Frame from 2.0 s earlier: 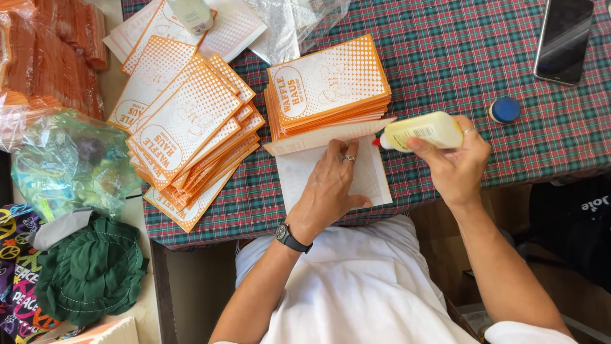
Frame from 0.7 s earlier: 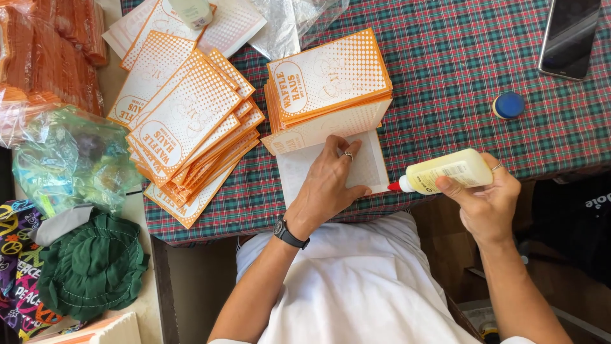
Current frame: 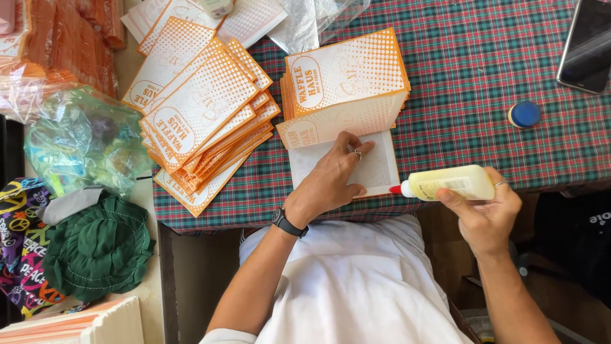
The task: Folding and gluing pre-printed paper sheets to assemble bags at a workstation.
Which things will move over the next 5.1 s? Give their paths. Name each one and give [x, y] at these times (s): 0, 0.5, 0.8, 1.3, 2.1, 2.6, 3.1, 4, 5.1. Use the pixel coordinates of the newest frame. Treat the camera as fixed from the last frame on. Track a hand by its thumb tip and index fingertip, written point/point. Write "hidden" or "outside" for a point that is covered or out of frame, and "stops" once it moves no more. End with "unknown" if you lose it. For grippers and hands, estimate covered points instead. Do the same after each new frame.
glue bottle with red nozzle: [448, 184] [358, 196] [366, 182] [452, 131] stops
orange and white printed paper bag: [342, 158] [339, 143] [338, 142] [343, 152] [349, 165] stops
left hand: [362, 191]/[369, 143] [361, 142]/[356, 170] [360, 140]/[359, 167] [385, 184]/[367, 173] [323, 203]/[325, 198] [319, 202]/[326, 196] [318, 204]/[324, 198] [323, 208]/[322, 197] [315, 165]/[314, 140]
right hand: [441, 191]/[459, 180] [339, 207]/[349, 185] [358, 196]/[374, 170] [449, 123]/[467, 105] [399, 189]/[392, 187] [398, 190]/[391, 192] [395, 191]/[389, 194] [395, 189]/[389, 175] [403, 196]/[386, 140]

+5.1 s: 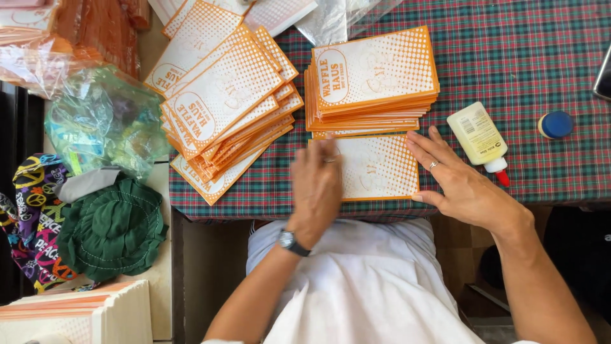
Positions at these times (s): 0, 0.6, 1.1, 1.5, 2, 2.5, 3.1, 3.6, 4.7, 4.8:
orange and white printed paper bag: [366, 167] [365, 167] [363, 186] [217, 61] [236, 82] stops
orange and white printed paper bag: [374, 67] [374, 67] [372, 70] [375, 146] [373, 163] [373, 156] [370, 159] [369, 157] [366, 137] [366, 136]
left hand: [332, 162]/[332, 136] [363, 198]/[320, 137] [348, 216]/[375, 178] [194, 103]/[208, 70] [356, 188]/[356, 157] [359, 157]/[354, 154] [399, 178]/[402, 156] [399, 160]/[404, 149] [400, 204]/[403, 137] [401, 204]/[404, 134]
right hand: [420, 199]/[408, 141] [427, 196]/[415, 137] [405, 114]/[392, 77] [406, 175]/[392, 166] [460, 188]/[439, 152] [431, 170]/[400, 170] [440, 165]/[422, 124] [423, 191]/[420, 183] [430, 194]/[444, 160] [479, 144]/[499, 121]

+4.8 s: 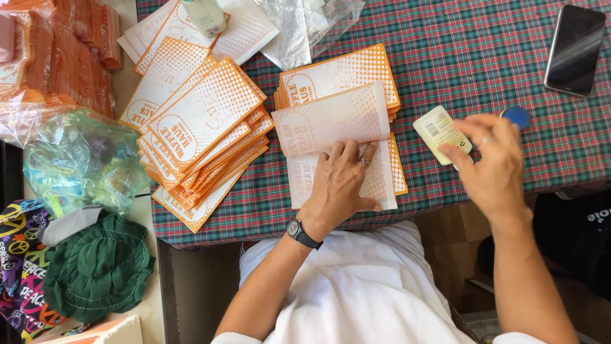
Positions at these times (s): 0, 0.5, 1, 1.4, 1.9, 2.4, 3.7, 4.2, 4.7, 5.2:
glue bottle with red nozzle: [443, 137] [473, 138] [433, 146] [437, 157] [468, 181] [418, 195] [457, 140] stops
orange and white printed paper bag: [338, 150] [340, 162] [340, 154] [338, 152] [341, 170] [338, 163] [341, 170] stops
left hand: [380, 210]/[373, 144] [381, 194]/[370, 146] [381, 207]/[369, 142] [382, 224]/[367, 146] [376, 198]/[365, 142] [338, 195]/[364, 157] [382, 206]/[383, 202] [319, 226]/[312, 214] [307, 205]/[315, 200] [309, 208]/[316, 202]
right hand: [442, 147]/[457, 124] [464, 151]/[487, 128] [420, 155]/[446, 142] [426, 165]/[449, 152] [460, 194]/[487, 177] [410, 204]/[432, 194] [465, 134]/[483, 113] [417, 177]/[415, 171] [391, 198]/[384, 198] [388, 198]/[385, 199]

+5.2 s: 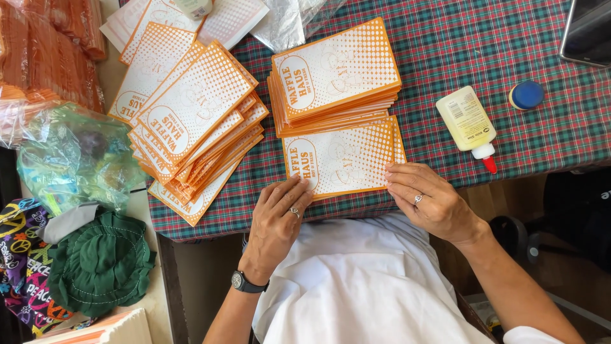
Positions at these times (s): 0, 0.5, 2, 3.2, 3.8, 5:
orange and white printed paper bag: [339, 161] [338, 163] [339, 164] [326, 179] [183, 105] [183, 105]
orange and white printed paper bag: [399, 143] [399, 143] [399, 143] [351, 165] [340, 168] [344, 165]
left hand: [306, 198]/[313, 192] [303, 198]/[310, 194] [374, 161]/[361, 131] [280, 199]/[308, 175] [328, 180]/[316, 154] [378, 165]/[375, 166]
right hand: [389, 185]/[385, 187] [385, 185]/[380, 186] [385, 190]/[378, 130] [386, 210]/[381, 147] [388, 194]/[380, 150] [410, 172]/[398, 152]

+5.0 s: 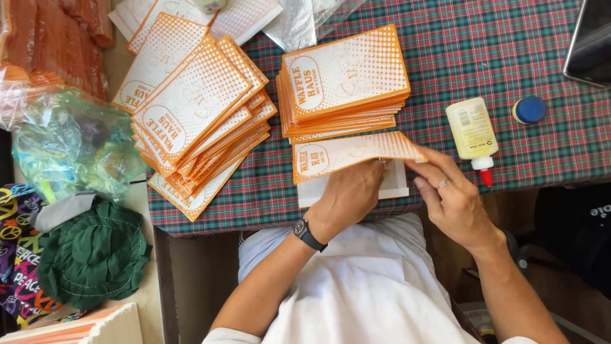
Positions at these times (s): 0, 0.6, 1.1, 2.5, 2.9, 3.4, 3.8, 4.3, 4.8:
glue bottle with red nozzle: [473, 133] [473, 133] [473, 133] [449, 127] [461, 178] [476, 181] [442, 191] [349, 202] [476, 130]
orange and white printed paper bag: [354, 167] [346, 142] [347, 141] [350, 150] [351, 166] [351, 164] [348, 153] [347, 139] [345, 142]
left hand: [384, 170]/[380, 170] [395, 181]/[392, 134] [394, 209]/[392, 132] [395, 219]/[384, 132] [394, 221]/[386, 129] [393, 196]/[383, 139] [368, 190]/[384, 147] [369, 137]/[381, 152] [395, 181]/[379, 183]
right hand: [416, 178]/[405, 158] [403, 201]/[400, 203] [406, 213]/[407, 172] [435, 134]/[455, 119] [446, 186]/[463, 170] [461, 193]/[481, 175] [427, 199]/[444, 187] [336, 211]/[346, 190] [476, 130]/[498, 111]

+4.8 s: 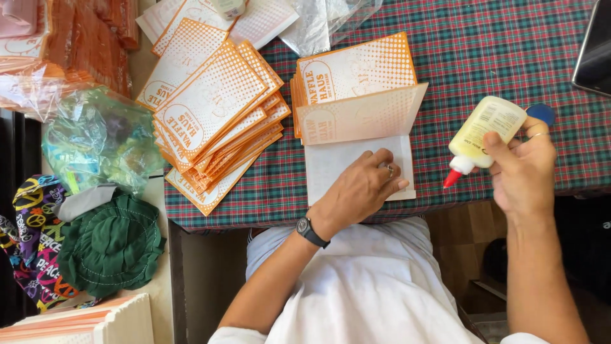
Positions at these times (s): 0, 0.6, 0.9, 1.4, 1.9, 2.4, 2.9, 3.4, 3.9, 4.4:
orange and white printed paper bag: [358, 143] [376, 162] [376, 162] [368, 168] [367, 167] [366, 168] [364, 169] stops
left hand: [406, 182]/[389, 184] [414, 225]/[405, 215] [338, 244]/[324, 217] [337, 204]/[342, 198] [333, 203]/[340, 198] [333, 204]/[339, 201] [332, 204]/[338, 200] [334, 206]/[336, 202] [328, 214]/[330, 204] [391, 156]/[383, 133]
right hand: [487, 134]/[509, 117] [470, 125]/[458, 98] [458, 143]/[422, 139] [413, 192]/[408, 190] [414, 195]/[411, 197] [413, 194]/[410, 196] [412, 193]/[410, 196] [412, 191]/[409, 189] [417, 196]/[406, 145] [413, 197]/[403, 145]

